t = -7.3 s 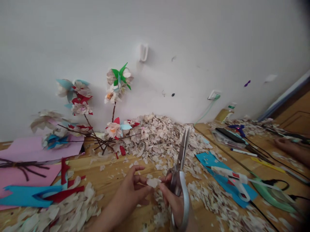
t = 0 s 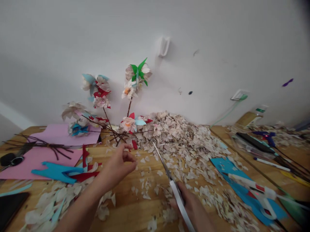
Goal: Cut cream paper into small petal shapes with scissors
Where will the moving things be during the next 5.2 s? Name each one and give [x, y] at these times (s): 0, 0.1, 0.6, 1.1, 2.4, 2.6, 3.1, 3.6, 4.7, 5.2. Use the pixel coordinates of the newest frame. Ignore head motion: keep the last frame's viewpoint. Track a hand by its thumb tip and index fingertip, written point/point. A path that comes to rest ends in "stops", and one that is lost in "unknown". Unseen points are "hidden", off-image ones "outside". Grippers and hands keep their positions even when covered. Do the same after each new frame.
white-handled scissors: hidden [172, 176] [178, 174] [183, 169] [174, 171] [174, 171] [185, 172] [186, 166] [184, 167] [183, 168]
cream paper scrap: hidden hidden hidden hidden [157, 186] [156, 206] hidden hidden hidden hidden
left hand: [137, 163]/[133, 152] [130, 169]/[130, 157] [105, 179]/[113, 165] [161, 217]/[170, 196] [160, 181]/[154, 176] [156, 178]/[151, 174] [157, 218]/[176, 212] [146, 190]/[154, 173] outside [160, 228]/[173, 210]

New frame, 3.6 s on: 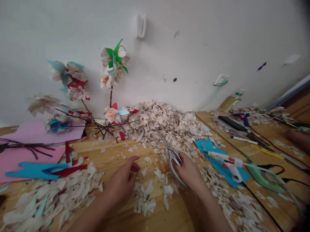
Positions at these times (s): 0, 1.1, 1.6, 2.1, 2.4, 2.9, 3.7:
white-handled scissors: [170, 150] [168, 151] [167, 152] [166, 154] [166, 157] stops
left hand: [132, 175]/[140, 159] [117, 214]/[140, 214] [145, 205]/[157, 189] [145, 169]/[140, 159] [144, 168]/[136, 160] [146, 169]/[135, 166] [145, 170]/[135, 161]

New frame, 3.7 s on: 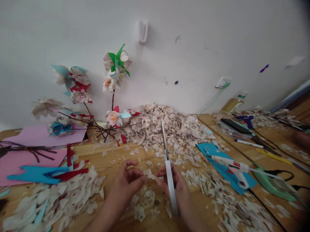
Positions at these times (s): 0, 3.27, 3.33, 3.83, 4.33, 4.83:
white-handled scissors: [168, 161] hidden hidden [151, 179] [148, 180] [145, 184]
small cream paper petal: [149, 175] [128, 158] [128, 158] [126, 161] [119, 165] [118, 166]
left hand: [148, 175]/[137, 165] [127, 156]/[117, 148] [127, 155]/[117, 148] [125, 157]/[115, 149] [121, 164]/[110, 152] [121, 168]/[112, 156]

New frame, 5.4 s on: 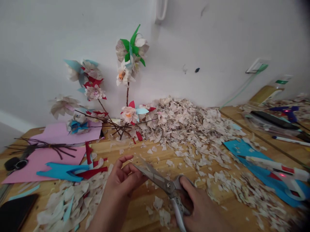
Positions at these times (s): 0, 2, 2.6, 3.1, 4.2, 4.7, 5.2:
white-handled scissors: [170, 187] [173, 191] [173, 192] [174, 192] hidden hidden [174, 189]
right hand: [178, 218]/[178, 200] [185, 226]/[171, 190] [185, 226]/[168, 197] [186, 223]/[170, 199] unknown

